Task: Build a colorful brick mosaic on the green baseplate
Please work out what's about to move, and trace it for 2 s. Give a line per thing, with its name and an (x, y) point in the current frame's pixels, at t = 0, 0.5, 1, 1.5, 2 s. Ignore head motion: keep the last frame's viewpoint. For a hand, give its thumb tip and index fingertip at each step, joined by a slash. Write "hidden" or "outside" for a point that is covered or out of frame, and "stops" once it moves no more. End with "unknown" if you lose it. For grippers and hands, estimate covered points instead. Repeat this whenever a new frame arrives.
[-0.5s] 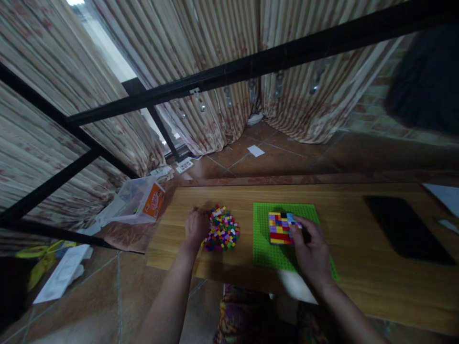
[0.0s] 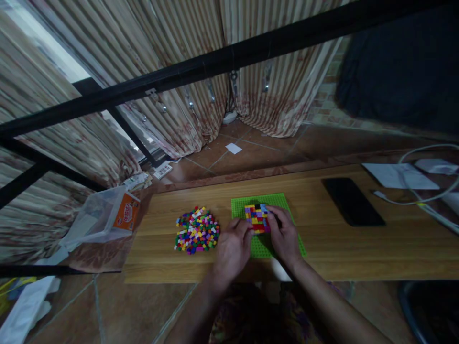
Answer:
small toy brick: hidden (259, 212) (258, 214) (254, 214) (249, 216)
left hand: (250, 231)/(254, 231) (259, 223)/(262, 223) (252, 222)/(258, 219) (255, 219)/(248, 211) (257, 220)/(247, 210)

